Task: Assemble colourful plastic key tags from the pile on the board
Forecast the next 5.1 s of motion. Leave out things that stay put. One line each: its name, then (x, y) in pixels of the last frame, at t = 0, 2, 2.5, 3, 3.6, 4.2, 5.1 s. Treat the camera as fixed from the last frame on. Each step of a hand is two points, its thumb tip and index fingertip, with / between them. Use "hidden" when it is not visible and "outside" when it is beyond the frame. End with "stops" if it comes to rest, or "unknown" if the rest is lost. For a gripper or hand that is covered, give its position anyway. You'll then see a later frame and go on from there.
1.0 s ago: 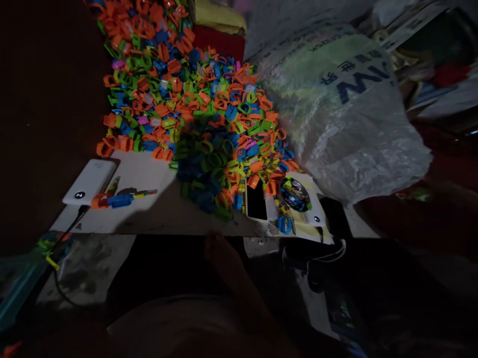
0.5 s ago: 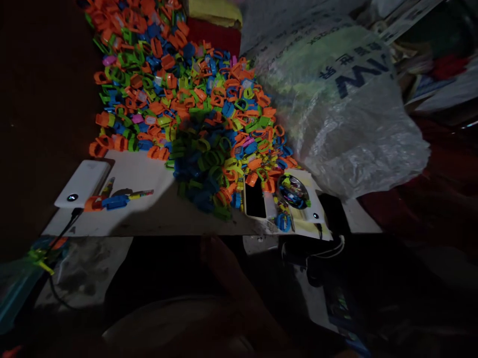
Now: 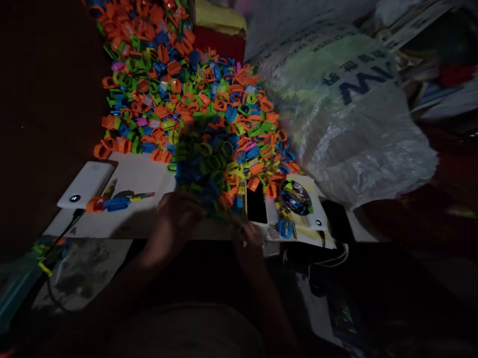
blue plastic key tag: hidden hidden hidden hidden hidden (173, 242) (180, 252)
yellow-headed key: hidden (273, 209) (261, 213) (229, 223) (194, 235) (194, 241) hidden
right hand: (231, 230)/(230, 223) (270, 211)/(270, 209) (255, 210)/(257, 206) (233, 226)/(234, 217) (192, 231)/(189, 213) (200, 245)/(195, 243) (196, 259)/(194, 259)

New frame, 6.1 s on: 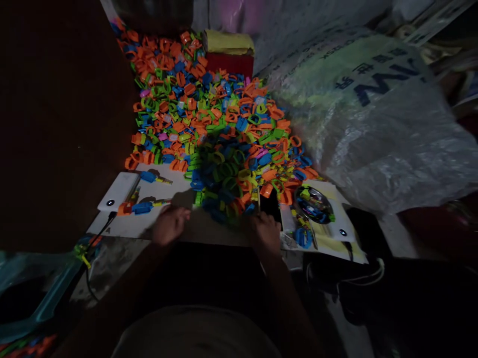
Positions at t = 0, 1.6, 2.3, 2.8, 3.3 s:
blue plastic key tag: hidden (187, 216) (187, 216) (185, 218) (189, 232)
right hand: (248, 221)/(247, 220) (247, 220)/(249, 210) (253, 220)/(253, 215) (233, 219)/(233, 216) (213, 236)/(210, 232)

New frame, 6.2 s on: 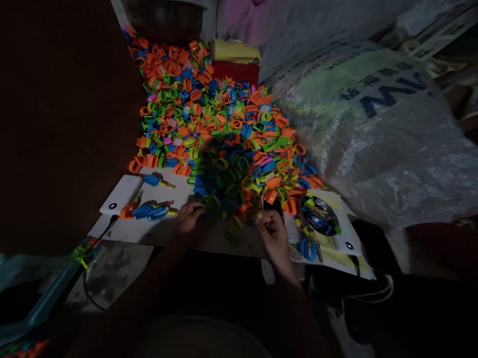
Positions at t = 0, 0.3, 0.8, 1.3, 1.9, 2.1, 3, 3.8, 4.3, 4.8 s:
blue plastic key tag: hidden hidden (201, 223) (201, 223) (187, 235) (187, 232) (192, 255) (194, 264) stops
yellow-headed key: (260, 214) (221, 239) (215, 253) (221, 249) (195, 246) (194, 256) (211, 252) (215, 259) (218, 264) (219, 262)
left hand: (205, 216)/(206, 212) (198, 227)/(200, 224) (196, 243)/(201, 240) (183, 249)/(198, 243) (179, 237)/(186, 235) (188, 231)/(195, 227) (202, 266)/(197, 244) (206, 271)/(201, 253) stops
right hand: (256, 216)/(258, 220) (220, 243)/(215, 235) (216, 255)/(212, 247) (218, 252)/(213, 249) (192, 247)/(187, 242) (189, 263)/(188, 242) (217, 260)/(213, 260) (216, 266)/(212, 263) (219, 269)/(216, 268) (224, 268)/(219, 262)

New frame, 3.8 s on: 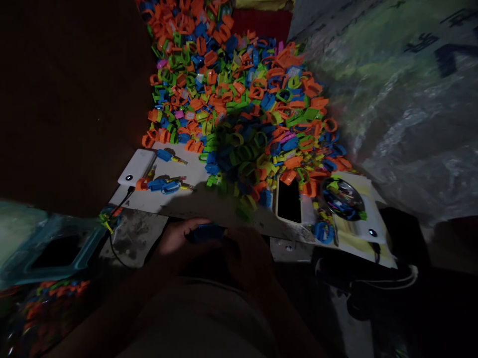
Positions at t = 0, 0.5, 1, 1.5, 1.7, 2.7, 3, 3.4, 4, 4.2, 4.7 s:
blue plastic key tag: (206, 234) (207, 234) (209, 235) (208, 237) (208, 237) (159, 167) stops
yellow-headed key: (226, 233) (229, 237) (230, 235) (228, 237) (227, 238) (175, 169) stops
right hand: (227, 237)/(224, 235) (230, 241)/(227, 240) (236, 240)/(230, 234) (233, 244)/(225, 237) (227, 246)/(224, 240) (273, 197)/(268, 186) (271, 204)/(266, 188) (271, 199)/(262, 185) (266, 203)/(255, 193) (270, 199)/(261, 190) (262, 193)/(257, 188)

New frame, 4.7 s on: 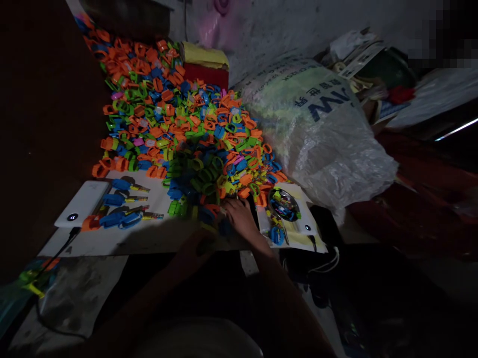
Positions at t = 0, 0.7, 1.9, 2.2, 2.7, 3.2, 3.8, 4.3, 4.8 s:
green plastic key tag: (205, 245) (173, 250) (170, 262) (175, 265) (176, 267) (174, 268) (182, 270) (172, 266) hidden
yellow-headed key: hidden hidden hidden (191, 261) hidden hidden (200, 268) hidden hidden
left hand: (211, 250)/(213, 239) (180, 256)/(175, 236) (177, 265)/(176, 250) (182, 276)/(175, 245) (189, 278)/(185, 255) (187, 275)/(183, 255) (195, 280)/(191, 260) (183, 270)/(181, 258) (141, 208)/(128, 194)
right hand: (225, 210)/(221, 206) (207, 252)/(190, 237) (193, 263)/(192, 262) (195, 266)/(189, 262) (200, 271)/(199, 265) (199, 274)/(194, 273) (204, 277)/(199, 275) (190, 269)/(193, 268) (228, 212)/(224, 209)

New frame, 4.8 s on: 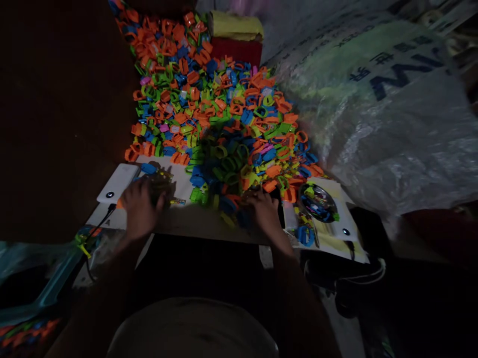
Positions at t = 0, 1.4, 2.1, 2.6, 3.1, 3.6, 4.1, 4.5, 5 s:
green plastic key tag: hidden (198, 237) (196, 247) (190, 243) (170, 214) (153, 190) stops
yellow-headed key: hidden (215, 234) hidden hidden hidden (169, 188) stops
green plastic key tag: hidden hidden hidden hidden hidden (203, 197) (200, 205) (204, 215) (206, 225)
yellow-headed key: hidden hidden hidden hidden hidden (259, 204) (269, 204) (276, 205) (285, 205)
left hand: (166, 192)/(155, 178) (209, 241)/(208, 225) (206, 257)/(207, 239) (195, 246)/(198, 230) (168, 192)/(162, 181) (204, 202)/(206, 193) (201, 210)/(203, 197) (207, 222)/(206, 205) (211, 235)/(203, 223)
right hand: (251, 204)/(247, 201) (220, 237)/(217, 231) (218, 250)/(209, 247) unknown

